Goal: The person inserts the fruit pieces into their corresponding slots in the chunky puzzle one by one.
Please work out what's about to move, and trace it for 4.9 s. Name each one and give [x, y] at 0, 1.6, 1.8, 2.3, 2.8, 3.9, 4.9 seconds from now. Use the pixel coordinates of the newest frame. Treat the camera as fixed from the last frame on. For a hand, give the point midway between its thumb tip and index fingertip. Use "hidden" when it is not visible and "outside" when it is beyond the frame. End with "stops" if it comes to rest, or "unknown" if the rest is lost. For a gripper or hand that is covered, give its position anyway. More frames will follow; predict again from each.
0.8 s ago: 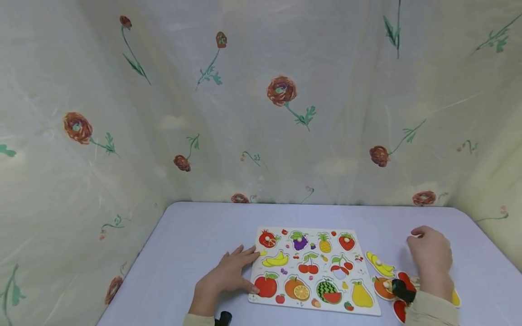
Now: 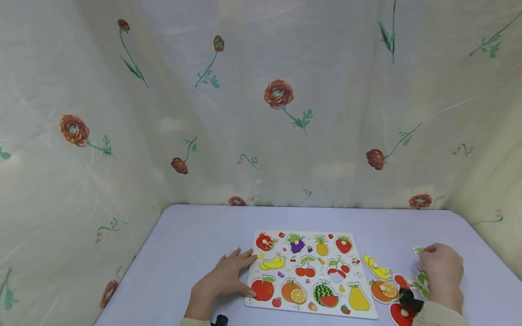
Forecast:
pineapple puzzle piece: [423, 254] [396, 241] [392, 240] [380, 237] [366, 236] [337, 238] [321, 246]
right hand: [423, 247] [395, 237] [393, 237] [382, 235] [369, 234] [342, 234] [328, 238]

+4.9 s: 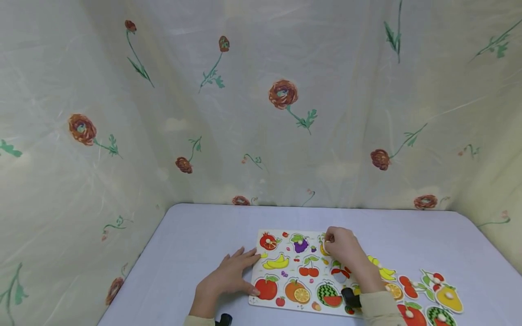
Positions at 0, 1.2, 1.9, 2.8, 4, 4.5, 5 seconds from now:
right hand: [331, 238] [327, 239] [333, 239] [348, 238] [377, 250] [379, 254] [378, 254]

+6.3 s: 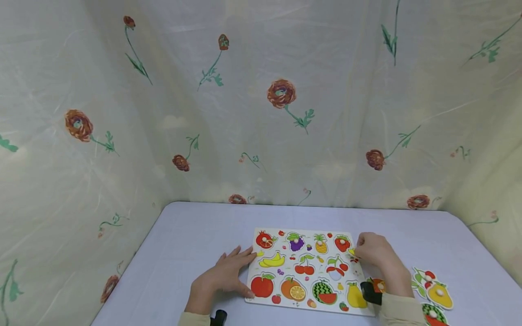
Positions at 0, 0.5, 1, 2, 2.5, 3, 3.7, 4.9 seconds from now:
banana puzzle piece: [356, 254] [341, 252] [326, 252] [300, 256] [288, 260] [280, 260] [272, 263] [269, 261]
right hand: [361, 246] [347, 245] [334, 245] [308, 247] [296, 252] [291, 253] [285, 256] [277, 254]

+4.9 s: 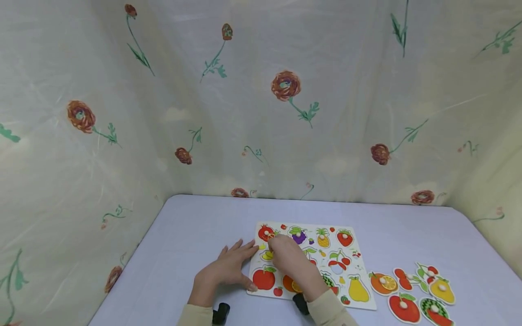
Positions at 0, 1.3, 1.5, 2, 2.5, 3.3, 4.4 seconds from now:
right hand: [279, 249] [278, 248] [279, 247] [291, 249] [309, 246] [332, 243] [391, 257]

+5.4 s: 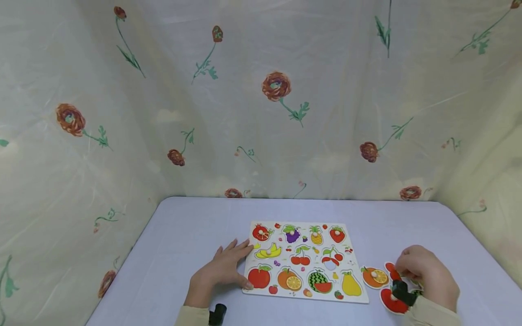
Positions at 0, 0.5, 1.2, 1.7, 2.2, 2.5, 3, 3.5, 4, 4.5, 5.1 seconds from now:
red cherry pair puzzle piece: [396, 273] [395, 272] [390, 262] [377, 257] [364, 254] [358, 253] [351, 252] [340, 251] [329, 251] [319, 252] [310, 254]

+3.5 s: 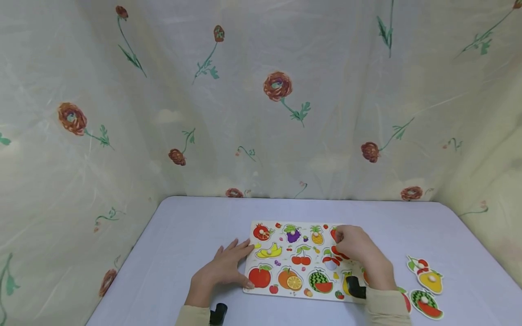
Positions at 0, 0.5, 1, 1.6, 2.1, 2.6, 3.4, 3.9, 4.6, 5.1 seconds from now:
red cherry pair puzzle piece: [341, 251] [330, 251] [320, 252] [311, 254] [305, 255] [301, 257] stops
right hand: [343, 241] [332, 240] [322, 241] [314, 244] [310, 246] [305, 246] stops

